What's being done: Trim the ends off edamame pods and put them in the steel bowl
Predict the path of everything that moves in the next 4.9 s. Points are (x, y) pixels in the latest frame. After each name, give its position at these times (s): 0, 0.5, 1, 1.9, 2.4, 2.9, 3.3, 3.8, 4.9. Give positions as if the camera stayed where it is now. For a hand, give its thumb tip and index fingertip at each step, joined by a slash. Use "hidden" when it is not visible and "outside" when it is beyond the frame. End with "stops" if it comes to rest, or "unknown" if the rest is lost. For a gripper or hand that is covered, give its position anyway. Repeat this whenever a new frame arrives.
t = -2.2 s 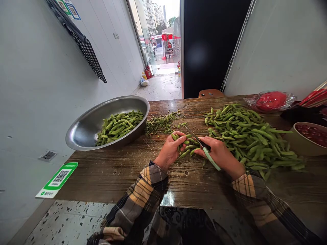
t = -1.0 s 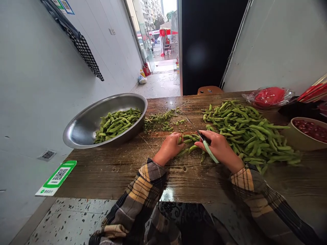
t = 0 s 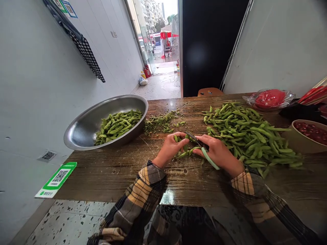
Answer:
scissors with mint-green handles: (201, 145) (203, 144) (203, 145) (201, 146) (206, 137) (207, 137) (207, 140) (204, 143) (199, 149)
small bunch of edamame pods: (177, 138) (169, 135) (172, 137) (172, 138) (141, 111) hidden hidden hidden hidden
left hand: (191, 140)/(189, 139) (180, 132)/(176, 133) (182, 134)/(178, 132) (179, 131)/(176, 132) (151, 110)/(148, 110) (173, 133)/(173, 133) (183, 140)/(185, 141) (185, 138)/(183, 136) (191, 144)/(192, 144)
right hand: (194, 151)/(192, 139) (195, 149)/(195, 136) (194, 150)/(194, 137) (193, 151)/(192, 141) (198, 139)/(199, 130) (199, 139)/(199, 131) (198, 141)/(198, 133) (196, 145)/(196, 135) (193, 155)/(191, 142)

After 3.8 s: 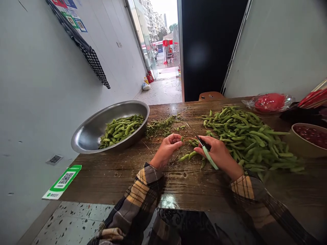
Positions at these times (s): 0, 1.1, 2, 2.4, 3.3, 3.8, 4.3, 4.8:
scissors with mint-green handles: (203, 146) (199, 153) (201, 151) (203, 149) (201, 150) (199, 153) (201, 149) (199, 150)
left hand: (184, 142)/(183, 140) (190, 148)/(191, 148) (181, 139)/(180, 138) (176, 138)/(177, 136) (184, 143)/(183, 143) (188, 147)/(189, 147) (180, 139)/(179, 140) (182, 141)/(181, 141)
right hand: (196, 148)/(195, 139) (192, 158)/(191, 146) (192, 155)/(192, 142) (194, 151)/(194, 141) (193, 156)/(193, 141) (192, 161)/(190, 146) (192, 155)/(192, 143) (192, 157)/(191, 142)

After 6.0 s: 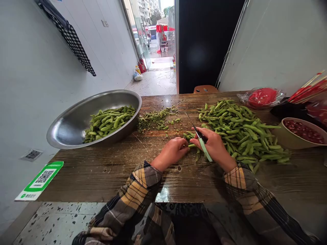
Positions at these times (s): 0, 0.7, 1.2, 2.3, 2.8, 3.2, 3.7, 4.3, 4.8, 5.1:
scissors with mint-green handles: (200, 137) (197, 142) (194, 145) (194, 145) (195, 143) (196, 143) (205, 134) (207, 131) (204, 133) (203, 135)
handful of green edamame pods: (186, 139) (174, 130) (174, 135) (173, 134) (170, 134) (172, 134) (168, 135) (170, 136) stops
left hand: (187, 148)/(186, 150) (177, 133)/(175, 132) (182, 137)/(181, 138) (179, 135)/(176, 139) (174, 131)/(172, 133) (175, 131)/(173, 133) (168, 130)/(167, 132) (186, 137)/(187, 136) (181, 139)/(179, 141) (178, 138)/(179, 139)
right hand: (191, 139)/(191, 129) (189, 146)/(189, 133) (186, 151)/(186, 137) (187, 149)/(186, 138) (187, 149)/(187, 135) (187, 149)/(187, 136) (194, 136)/(195, 128) (198, 131)/(198, 124) (195, 134)/(195, 127) (194, 135)/(194, 128)

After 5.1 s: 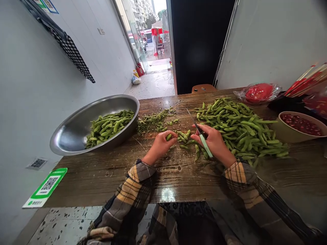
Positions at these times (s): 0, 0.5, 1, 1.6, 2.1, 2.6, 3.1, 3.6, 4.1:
scissors with mint-green handles: (201, 134) (200, 136) (195, 141) (192, 145) (193, 142) (192, 144) (197, 137) (197, 138) (195, 141)
left hand: (177, 139)/(177, 139) (183, 147)/(185, 147) (177, 136)/(176, 135) (181, 138)/(178, 142) (171, 133)/(169, 132) (177, 135)/(174, 136) (173, 134)/(172, 135) (179, 144)/(177, 146) (178, 138)/(174, 141)
right hand: (192, 135)/(192, 128) (191, 136)/(191, 128) (187, 148)/(187, 134) (185, 152)/(184, 140) (185, 150)/(185, 135) (185, 150)/(184, 138) (189, 140)/(189, 130) (189, 140)/(190, 130) (186, 146)/(187, 133)

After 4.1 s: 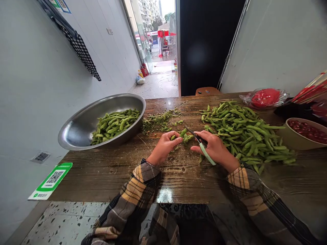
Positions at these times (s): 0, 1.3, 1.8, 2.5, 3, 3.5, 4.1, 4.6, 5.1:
left hand: (184, 138)/(179, 141) (187, 140)/(186, 140) (185, 140)/(182, 141) (177, 132)/(174, 132) (185, 137)/(182, 138) (175, 133)/(175, 133) (182, 141)/(182, 138) (184, 145)/(182, 144) (179, 134)/(178, 136)
right hand: (191, 148)/(192, 134) (190, 153)/(188, 141) (190, 153)/(188, 142) (192, 149)/(191, 138) (188, 152)/(188, 140) (194, 140)/(196, 130) (192, 142)/(193, 135) (192, 143)/(192, 135) (191, 148)/(191, 134)

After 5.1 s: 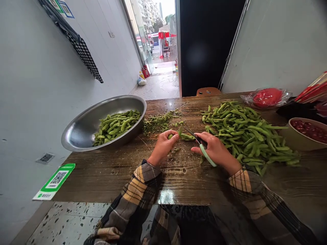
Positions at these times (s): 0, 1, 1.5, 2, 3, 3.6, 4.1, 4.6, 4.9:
scissors with mint-green handles: (200, 143) (199, 145) (197, 146) (203, 140) (211, 133) (212, 131) (200, 142) (198, 146) (199, 147)
handful of green edamame pods: (171, 136) (171, 139) (174, 143) (171, 142) hidden hidden hidden hidden hidden
left hand: (180, 135)/(179, 137) (181, 135)/(180, 136) (184, 137)/(183, 138) (177, 132)/(178, 135) (153, 118)/(153, 117) (188, 140)/(188, 141) (187, 137)/(187, 138) (190, 140)/(191, 143) (189, 141)/(189, 145)
right hand: (192, 149)/(192, 135) (191, 151)/(190, 139) (190, 154)/(189, 139) (194, 143)/(195, 133) (203, 133)/(203, 126) (204, 131)/(203, 124) (194, 150)/(193, 136) (191, 156)/(189, 141) (191, 155)/(189, 141)

